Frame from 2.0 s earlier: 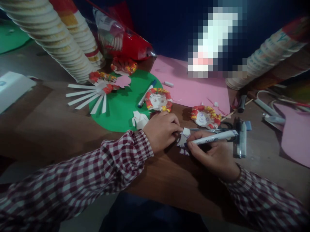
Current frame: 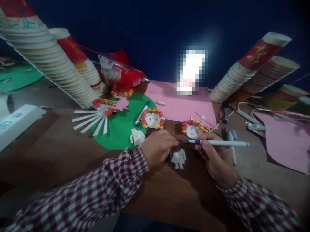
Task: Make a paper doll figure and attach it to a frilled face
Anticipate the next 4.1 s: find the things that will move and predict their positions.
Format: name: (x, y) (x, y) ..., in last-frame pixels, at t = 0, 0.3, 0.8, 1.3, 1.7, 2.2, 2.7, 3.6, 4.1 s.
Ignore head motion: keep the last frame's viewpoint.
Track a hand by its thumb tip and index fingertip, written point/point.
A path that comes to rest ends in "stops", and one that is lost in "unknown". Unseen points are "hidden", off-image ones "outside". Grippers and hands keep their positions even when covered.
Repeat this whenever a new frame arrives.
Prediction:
white acrylic marker with purple tip: (218, 143) (219, 144) (216, 146) (209, 151) (205, 152) (214, 146) (216, 143) (203, 145) (201, 148)
left hand: (172, 145)/(179, 147) (173, 142)/(179, 141) (172, 143)/(176, 144) (172, 143)/(175, 145) (172, 143)/(177, 144) (170, 140)/(175, 140) (191, 183)/(191, 167) (187, 175)/(188, 163) (191, 183)/(186, 168)
right hand: (201, 140)/(200, 139) (201, 141)/(200, 139) (197, 142)/(196, 142) (190, 149)/(190, 149) (185, 151)/(183, 149) (194, 143)/(192, 145) (197, 141)/(195, 140) (186, 144)/(184, 143) (184, 150)/(182, 150)

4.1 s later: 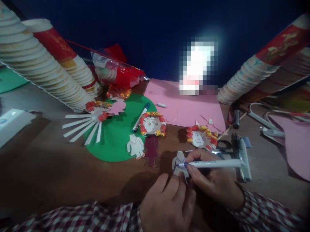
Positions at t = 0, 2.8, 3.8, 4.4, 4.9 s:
white acrylic marker with purple tip: (211, 164) (214, 156) (208, 159) stops

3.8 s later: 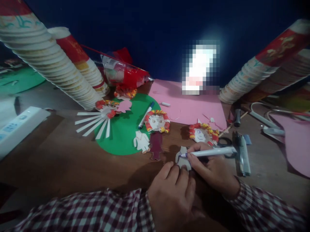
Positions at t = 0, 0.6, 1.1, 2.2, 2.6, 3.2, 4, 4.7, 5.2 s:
left hand: (194, 188)/(193, 176) (205, 199)/(193, 175) (208, 206)/(192, 176) (201, 198)/(192, 177) (200, 197)/(192, 177) (210, 216)/(191, 178) (208, 217)/(192, 177) (204, 207)/(192, 176) (210, 216)/(192, 177)
right hand: (190, 154)/(189, 156) (190, 154)/(189, 155) (189, 153)/(189, 155) (188, 156)/(188, 157) (188, 157)/(187, 159) (188, 158)/(187, 159) (187, 161)/(186, 162) stops

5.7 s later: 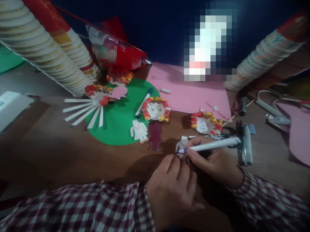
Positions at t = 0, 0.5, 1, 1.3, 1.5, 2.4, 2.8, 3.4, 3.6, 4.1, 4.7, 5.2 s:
white acrylic marker with purple tip: (211, 146) (210, 146) (210, 145) (210, 146) (209, 147) (209, 146) (208, 147) (210, 144) (217, 136) (218, 146) (211, 149) (210, 149)
left hand: (209, 204)/(192, 169) (209, 203)/(192, 169) (207, 202)/(192, 168) (210, 207)/(192, 168) (209, 204)/(192, 168) (209, 203)/(191, 168) (213, 208)/(191, 168) (209, 200)/(192, 167) (212, 207)/(193, 166) (214, 202)/(193, 166) (204, 189)/(193, 166) (207, 191)/(193, 166)
right hand: (188, 150)/(187, 151) (188, 151)/(187, 152) (189, 151)/(187, 151) (188, 150)/(186, 151) (188, 151)/(185, 150) (187, 149)/(185, 149) (187, 150)/(185, 150) (189, 148)/(188, 148) (194, 141)/(193, 142) (194, 143)/(192, 142) (188, 149)/(188, 151) (188, 149)/(188, 151)

